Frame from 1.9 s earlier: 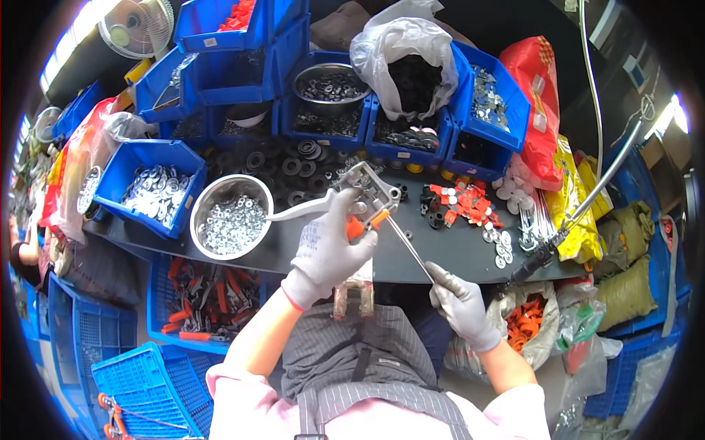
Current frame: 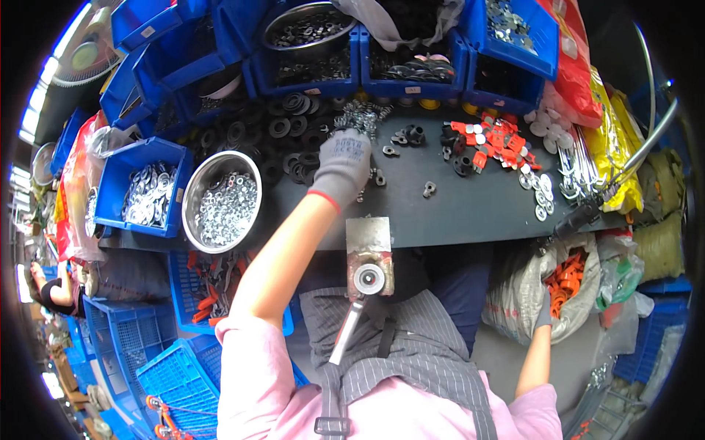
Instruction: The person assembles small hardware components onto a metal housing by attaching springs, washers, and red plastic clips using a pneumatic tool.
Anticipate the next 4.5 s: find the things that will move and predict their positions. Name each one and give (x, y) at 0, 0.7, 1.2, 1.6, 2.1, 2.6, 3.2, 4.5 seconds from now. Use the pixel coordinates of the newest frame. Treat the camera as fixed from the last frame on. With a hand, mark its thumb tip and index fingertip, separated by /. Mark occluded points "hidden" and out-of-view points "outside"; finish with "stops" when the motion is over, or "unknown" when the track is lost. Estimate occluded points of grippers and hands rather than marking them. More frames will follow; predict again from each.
metal housing with orange handle: (366, 288) (366, 288) (373, 280) (355, 323) stops
orange plastic ring: hidden (560, 302) (517, 228) (439, 205) (444, 206) (444, 206) (373, 275) (379, 271)
black washer: hidden hidden hidden (308, 179) (374, 278) (375, 269) (371, 273) hidden
black disc with holes: hidden hidden hidden hidden hidden hidden (460, 197) (375, 270)
left hand: (376, 149)/(379, 138) (362, 194)/(368, 174) (368, 281)/(375, 264) (311, 183)/(311, 175) (373, 289)/(366, 257) (383, 293)/(367, 251) (387, 296)/(375, 249) (389, 291)/(381, 245)
right hand: (559, 295)/(554, 288) (559, 304)/(567, 293) (517, 248)/(526, 236) (438, 226)/(438, 211) (442, 225)/(447, 212) (442, 227)/(444, 218) (444, 205)/(444, 186) (378, 285)/(369, 271)

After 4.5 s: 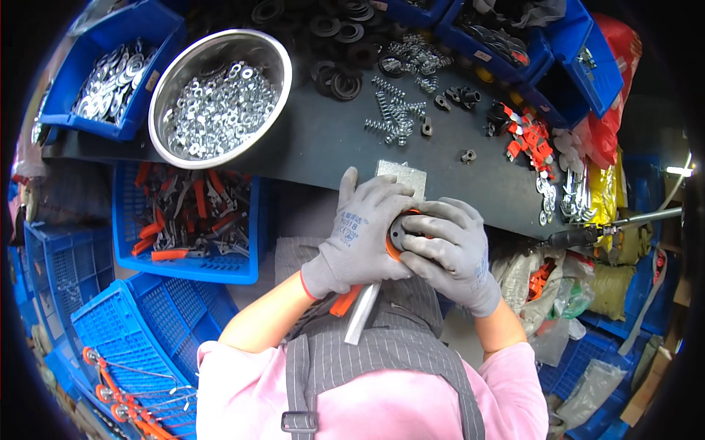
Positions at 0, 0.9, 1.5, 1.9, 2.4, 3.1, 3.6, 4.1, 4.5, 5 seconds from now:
pneumatic driver: (574, 236) (574, 236) (569, 248) (576, 308) (562, 283) (534, 302) (529, 273) (538, 280) (529, 259) (543, 260)
right hand: (408, 253)/(409, 236) (418, 268)/(427, 251) (550, 241)/(560, 233) (558, 331)/(605, 253) (531, 311)/(577, 222) (518, 302)/(572, 241) (463, 282)/(514, 212) (466, 265)/(506, 211) (465, 240)/(501, 185) (468, 246)/(503, 190)

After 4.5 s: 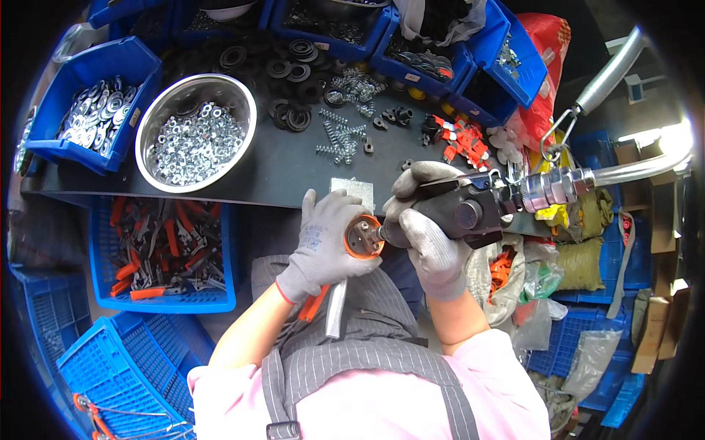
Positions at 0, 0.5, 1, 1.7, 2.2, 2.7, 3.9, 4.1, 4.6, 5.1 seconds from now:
metal housing with orange handle: (336, 294) (336, 294) (336, 294) (344, 296) (342, 294) (346, 335) hidden outside outside hidden
orange plastic ring: (363, 238) (365, 238) (367, 238) (379, 234) (371, 234) (381, 271) hidden hidden hidden hidden
black disc with holes: (361, 238) (361, 238) (361, 238) (362, 238) (357, 240) (364, 270) hidden hidden hidden hidden
pneumatic driver: (452, 214) (463, 213) (523, 250) (514, 211) stops
left hand: (374, 263)/(367, 217) (375, 262)/(369, 215) (374, 259)/(364, 219) (378, 262)/(369, 211) (375, 263)/(369, 220) (379, 291)/(370, 236) unknown
right hand: (402, 216)/(421, 170) (406, 220)/(423, 173) (500, 239)/(515, 214) (336, 256)/(338, 251) (313, 255)/(313, 251) (317, 262)/(317, 258) (252, 348)/(249, 347) (261, 331)/(256, 332) (447, 172)/(444, 160) (388, 200)/(388, 190)

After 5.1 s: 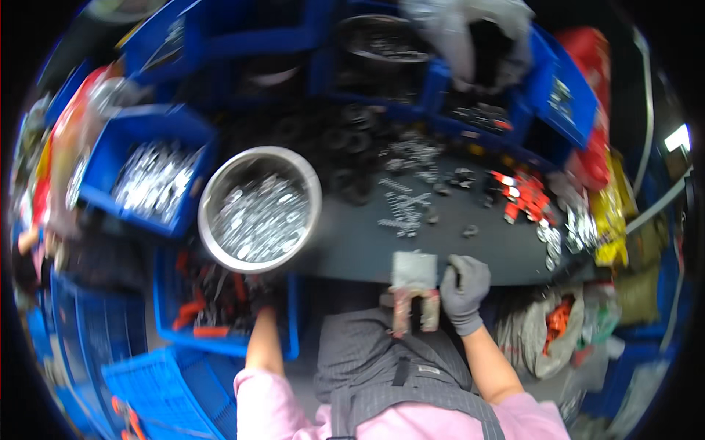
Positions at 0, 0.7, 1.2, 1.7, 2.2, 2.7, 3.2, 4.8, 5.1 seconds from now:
metal housing with orange handle: hidden (223, 335) (385, 274) (495, 237) (505, 232) (479, 216) (499, 210) (512, 180) (460, 168)
small metal spring: hidden hidden hidden (526, 248) (516, 255) (484, 244) (504, 226) hidden hidden
red plastic clip: hidden hidden hidden hidden hidden hidden (515, 225) (523, 185) (453, 171)
left hand: (292, 285)/(284, 274) (236, 357)/(228, 346) (406, 327)/(392, 264) (503, 250)/(492, 236) (508, 260)/(501, 234) (476, 242)/(477, 218) (506, 221)/(496, 211) (521, 188)/(511, 165) (473, 192)/(466, 165)
right hand: (455, 269)/(456, 259) (447, 179)/(445, 168) (455, 171)/(459, 164) (530, 263)/(531, 249) (524, 264)/(522, 256) (519, 237)/(516, 227) (515, 241)/(518, 222) (517, 226)/(526, 197) (487, 214)/(496, 220)

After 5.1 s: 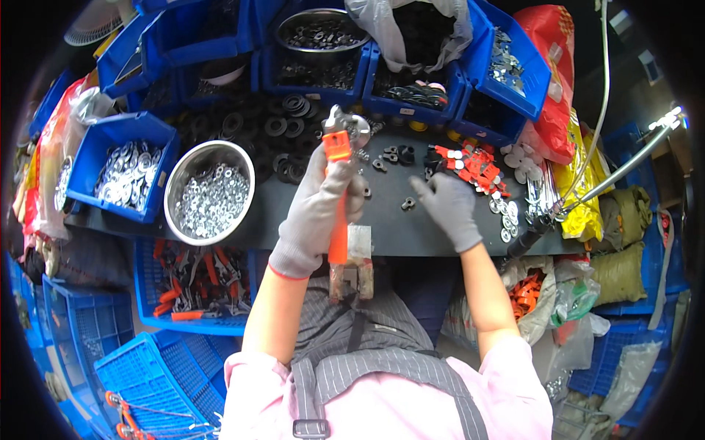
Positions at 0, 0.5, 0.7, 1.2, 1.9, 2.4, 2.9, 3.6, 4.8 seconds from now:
metal housing with orange handle: (344, 143) (382, 174) (414, 188) (448, 214) (407, 217) (402, 223) (394, 216) (382, 205) (414, 232)
red plastic clip: (337, 146) (363, 186) (404, 214) (443, 238) (412, 240) (411, 245) (405, 238) (398, 229) (422, 260)
small metal plate with hole: (408, 203) (421, 186) (442, 182) hidden hidden hidden hidden hidden hidden
left hand: (349, 161)/(358, 139) (374, 205)/(395, 180) (412, 237)/(408, 213) (458, 263)/(441, 207) (396, 240)/(417, 207) (396, 245)/(411, 219) (391, 236)/(404, 204) (386, 228)/(391, 194) (426, 270)/(424, 222)
right hand: (411, 184)/(426, 190) (427, 186)/(422, 191) (441, 186)/(436, 182) (467, 222)/(464, 209) (434, 228)/(436, 224) (437, 220)/(440, 212) (422, 179)/(432, 157) (444, 193)/(442, 186) (555, 222)/(558, 214)

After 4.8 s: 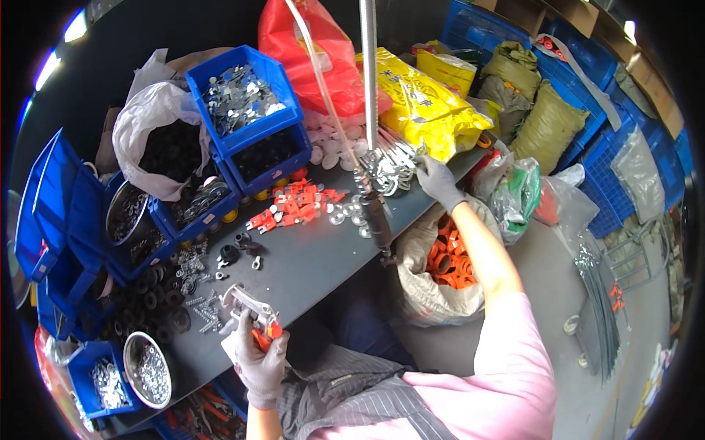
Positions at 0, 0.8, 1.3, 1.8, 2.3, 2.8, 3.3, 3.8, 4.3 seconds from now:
metal housing with orange handle: (253, 313) (254, 275) (188, 322) (186, 312) (165, 330) (174, 382) (254, 397) (259, 376) (259, 376)
red plastic clip: (274, 330) (269, 295) (196, 328) (204, 322) (185, 347) (203, 403) hidden hidden hidden
hooked metal rod: (416, 161) (466, 307) (280, 334) (268, 331) (271, 349) (283, 402) hidden hidden hidden
left hand: (286, 334)/(252, 303) (276, 312)/(248, 274) (206, 348)/(192, 313) (208, 339)/(172, 309) (192, 359)/(147, 329) (214, 412)/(154, 383) (297, 421)/(288, 401) (266, 409)/(271, 399) (207, 332)/(203, 317)
right hand: (429, 169)/(427, 158) (465, 291)/(456, 279) (323, 345)/(283, 339) (283, 340)/(261, 324) (277, 354)/(250, 333) (272, 393)/(236, 376) (312, 369)/(314, 364) (375, 292)/(374, 282) (453, 263)/(458, 261)

